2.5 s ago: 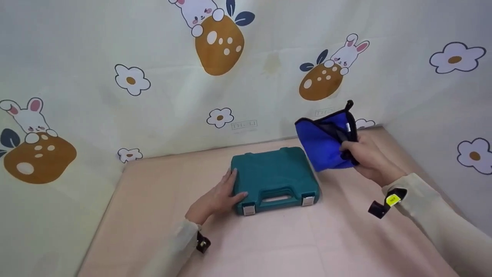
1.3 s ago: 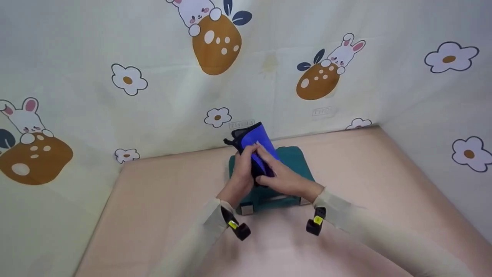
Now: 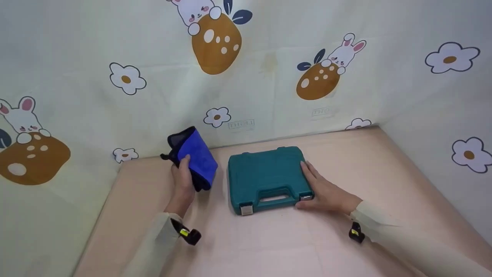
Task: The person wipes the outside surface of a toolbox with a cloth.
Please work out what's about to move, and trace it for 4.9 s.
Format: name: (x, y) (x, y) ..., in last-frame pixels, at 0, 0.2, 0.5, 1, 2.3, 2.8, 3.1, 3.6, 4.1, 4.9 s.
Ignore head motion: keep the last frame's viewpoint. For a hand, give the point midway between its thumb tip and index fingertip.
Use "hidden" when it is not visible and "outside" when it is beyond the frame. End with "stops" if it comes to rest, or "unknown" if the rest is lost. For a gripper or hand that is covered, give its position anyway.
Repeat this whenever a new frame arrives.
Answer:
blue cloth with black trim: (194, 158) (201, 158) (219, 157) (221, 159) (219, 180) (220, 183) (211, 175) (219, 164) (246, 160) (277, 155)
left hand: (185, 156) (194, 157) (213, 156) (216, 164) (225, 197) (223, 198) (209, 180) (214, 163) (251, 159) (272, 182)

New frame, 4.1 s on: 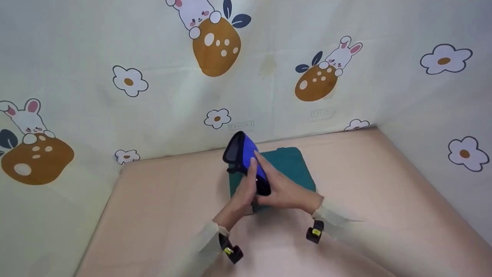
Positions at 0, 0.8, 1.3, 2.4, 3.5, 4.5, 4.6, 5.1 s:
teal plastic toolbox: (272, 179) (272, 179) (271, 179) (268, 183) (262, 162) (264, 169) (263, 174) (264, 181)
blue cloth with black trim: (246, 160) (276, 155) (299, 150) (324, 144) (331, 142) (327, 152) (328, 153) (326, 156)
left hand: (251, 159) (271, 182) (276, 203) (269, 211) (264, 145) (262, 145) (262, 149) (259, 156)
right hand: (250, 175) (279, 157) (302, 153) (328, 147) (332, 145) (330, 155) (331, 156) (329, 158)

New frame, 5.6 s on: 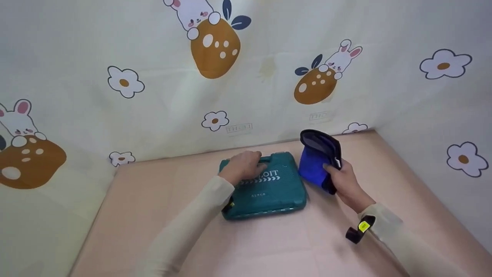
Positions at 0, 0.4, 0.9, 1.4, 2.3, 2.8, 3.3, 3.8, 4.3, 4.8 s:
blue cloth with black trim: (320, 160) (311, 155) (280, 157) (282, 160) (275, 161) (268, 159) (258, 160) (247, 163) (238, 165) (235, 167)
left hand: (260, 165) (262, 201) (239, 209) (228, 200) (228, 200) unknown
right hand: (322, 162) (313, 158) (288, 158) (281, 166) (268, 166) (259, 167) (250, 168) (238, 168) (230, 174) (228, 178)

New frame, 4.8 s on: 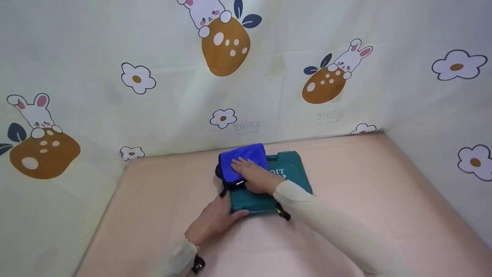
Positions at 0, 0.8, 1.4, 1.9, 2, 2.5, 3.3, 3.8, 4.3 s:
blue cloth with black trim: (242, 165) (242, 174) (246, 184) (250, 190) (251, 191) (258, 192) (276, 175) (285, 163) (289, 159)
right hand: (235, 175) (237, 186) (242, 196) (250, 204) (251, 205) (260, 205) (278, 187) (284, 174) (286, 165)

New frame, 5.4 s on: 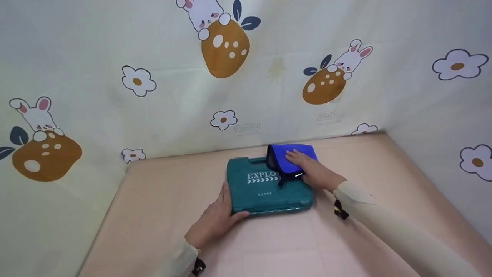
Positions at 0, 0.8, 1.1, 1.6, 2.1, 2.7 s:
blue cloth with black trim: (292, 161) (296, 175) (297, 181) (300, 187) (304, 196) (319, 183)
right hand: (290, 167) (295, 185) (297, 190) (301, 197) (307, 209) (325, 178)

